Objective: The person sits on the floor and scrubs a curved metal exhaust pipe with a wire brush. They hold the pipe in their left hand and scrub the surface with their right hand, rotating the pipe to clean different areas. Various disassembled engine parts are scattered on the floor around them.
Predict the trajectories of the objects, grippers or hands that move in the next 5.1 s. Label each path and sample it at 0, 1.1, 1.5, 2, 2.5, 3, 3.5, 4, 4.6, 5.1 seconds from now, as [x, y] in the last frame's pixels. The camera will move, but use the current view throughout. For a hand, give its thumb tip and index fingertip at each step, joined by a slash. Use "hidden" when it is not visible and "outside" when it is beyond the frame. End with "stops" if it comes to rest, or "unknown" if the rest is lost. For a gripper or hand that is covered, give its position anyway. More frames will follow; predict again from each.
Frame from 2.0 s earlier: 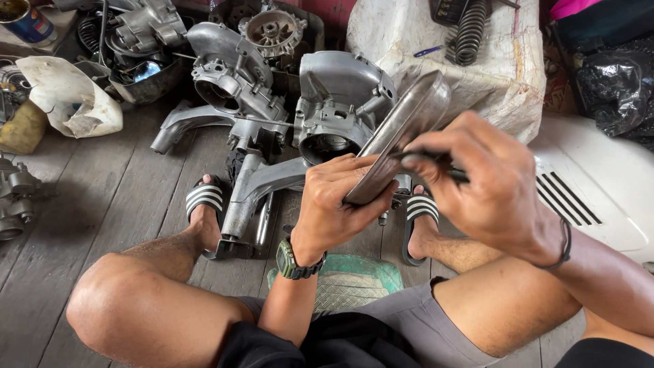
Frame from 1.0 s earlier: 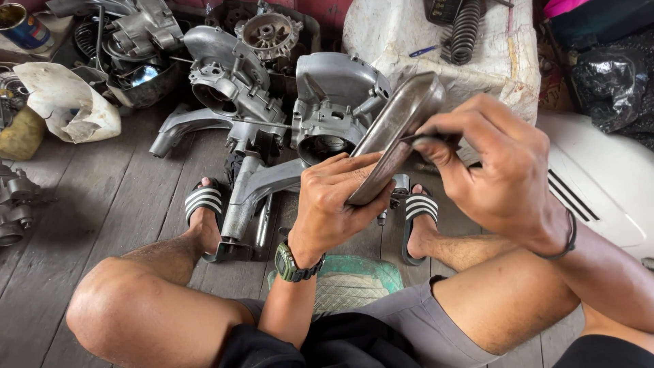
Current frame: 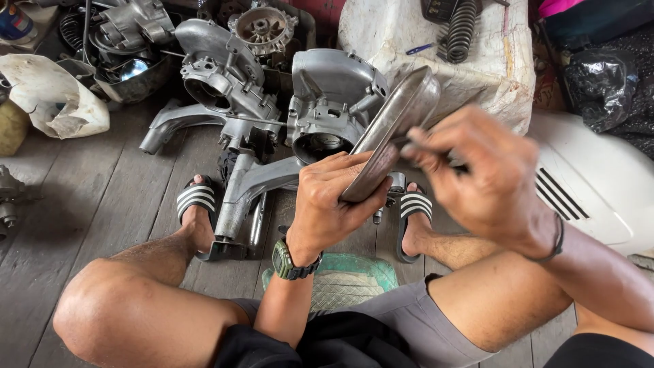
thin dark scrubbing tool: [429, 152] [427, 158] [421, 163] [408, 175] [424, 146] [416, 155] [425, 146] [415, 169] [406, 176] [422, 160]
right hand: [409, 148]/[417, 145] [404, 161]/[417, 155] [398, 168]/[409, 159] [390, 176]/[399, 169] [411, 147]/[420, 140] [401, 158]/[405, 147] [407, 148]/[416, 140] [389, 174]/[397, 160] [392, 177]/[400, 171] [403, 159]/[415, 156]

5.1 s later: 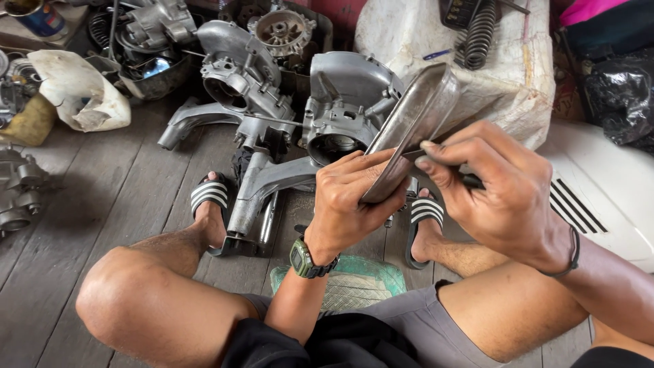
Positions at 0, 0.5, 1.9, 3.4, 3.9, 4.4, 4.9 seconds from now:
thin dark scrubbing tool: [441, 162] [417, 184] [418, 182] [459, 148] [433, 166] [458, 142] [436, 171]
right hand: [422, 160]/[434, 157] [398, 185]/[409, 181] [404, 183]/[411, 180] [435, 146]/[443, 138] [416, 170]/[421, 162] [437, 139]/[451, 138] [413, 179]/[428, 170]

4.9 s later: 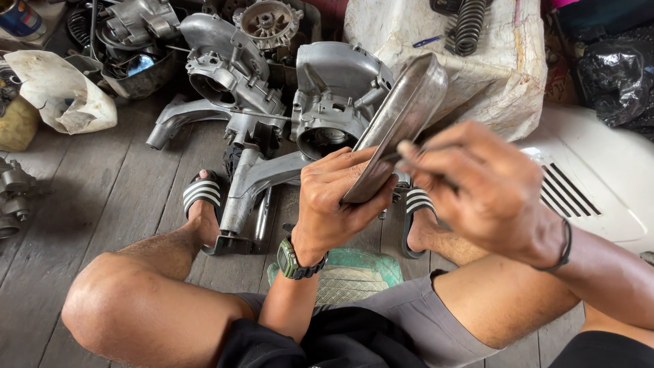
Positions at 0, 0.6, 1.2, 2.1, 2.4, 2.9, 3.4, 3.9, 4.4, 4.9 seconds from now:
curved metal exhaust piece: [396, 126] [397, 126] [397, 125] [391, 120] [390, 121] [389, 122] [389, 123] [388, 127] [381, 127] [341, 119]
thin dark scrubbing tool: [421, 164] [426, 154] [417, 169] [407, 166] [407, 156] [405, 169] [394, 180] [412, 153] [398, 139] [366, 146]
left hand: [396, 177]/[388, 176] [395, 177]/[381, 182] [394, 180]/[384, 178] [390, 175]/[381, 175] [390, 171]/[372, 184] [387, 176]/[377, 180] [398, 179]/[390, 146] [394, 186]/[393, 142] [386, 189]/[386, 142] [356, 174]/[341, 124]
right hand: [398, 173]/[414, 163] [407, 163]/[420, 155] [399, 180]/[410, 169] [387, 176]/[394, 164] [393, 157]/[399, 149] [384, 178]/[393, 167] [372, 184]/[379, 175] [388, 159]/[395, 142] [389, 147]/[393, 133] [355, 169]/[343, 152]

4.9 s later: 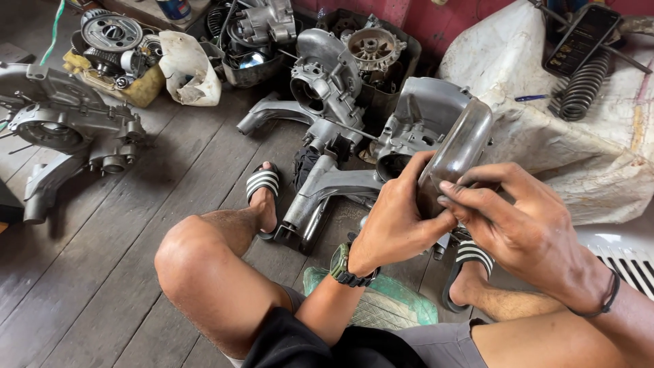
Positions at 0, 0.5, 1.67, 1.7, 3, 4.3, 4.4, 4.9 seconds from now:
curved metal exhaust piece: [454, 156] [423, 148] [419, 135] [419, 136] [453, 155] [469, 168] stops
thin dark scrubbing tool: [472, 188] [440, 171] [434, 164] [435, 166] [465, 173] [484, 189] [489, 184] [483, 196]
left hand: [454, 211]/[450, 161] [417, 195]/[413, 161] [417, 178]/[410, 152] [416, 178]/[410, 150] [443, 199]/[439, 171] [457, 211]/[448, 200] [459, 215]/[445, 205] [453, 216]/[447, 200]
right hand: [452, 206]/[448, 187] [427, 184]/[418, 168] [430, 183]/[417, 164] [430, 183]/[416, 166] [460, 190]/[447, 172] [489, 197]/[468, 188] [484, 193]/[470, 186] [486, 207]/[469, 198]

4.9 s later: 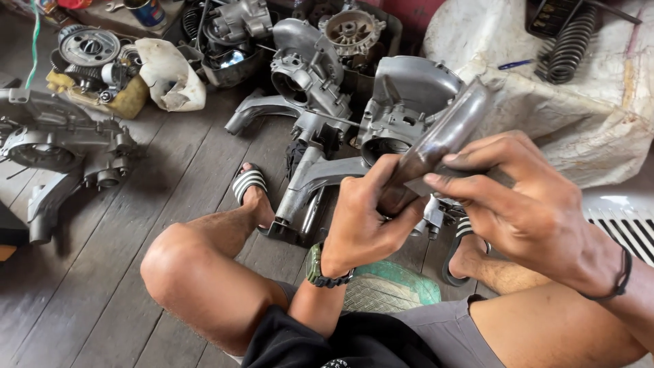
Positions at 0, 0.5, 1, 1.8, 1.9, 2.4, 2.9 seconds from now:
curved metal exhaust piece: [436, 145] [417, 139] [424, 144] [434, 153] [436, 155] [448, 155] [452, 156]
thin dark scrubbing tool: [448, 175] [427, 183] [430, 184] [444, 194] [448, 194] [458, 183] [460, 192]
left hand: [422, 198]/[414, 182] [409, 195]/[405, 164] [414, 200]/[409, 162] [424, 205]/[419, 173] [425, 208]/[423, 172] [440, 203]/[436, 171] [440, 207]/[436, 175]
right hand: [454, 185]/[433, 179] [424, 202]/[412, 188] [427, 204]/[415, 189] [437, 207]/[426, 192] [438, 203]/[432, 196] [468, 194]/[451, 182] [465, 198]/[452, 191]

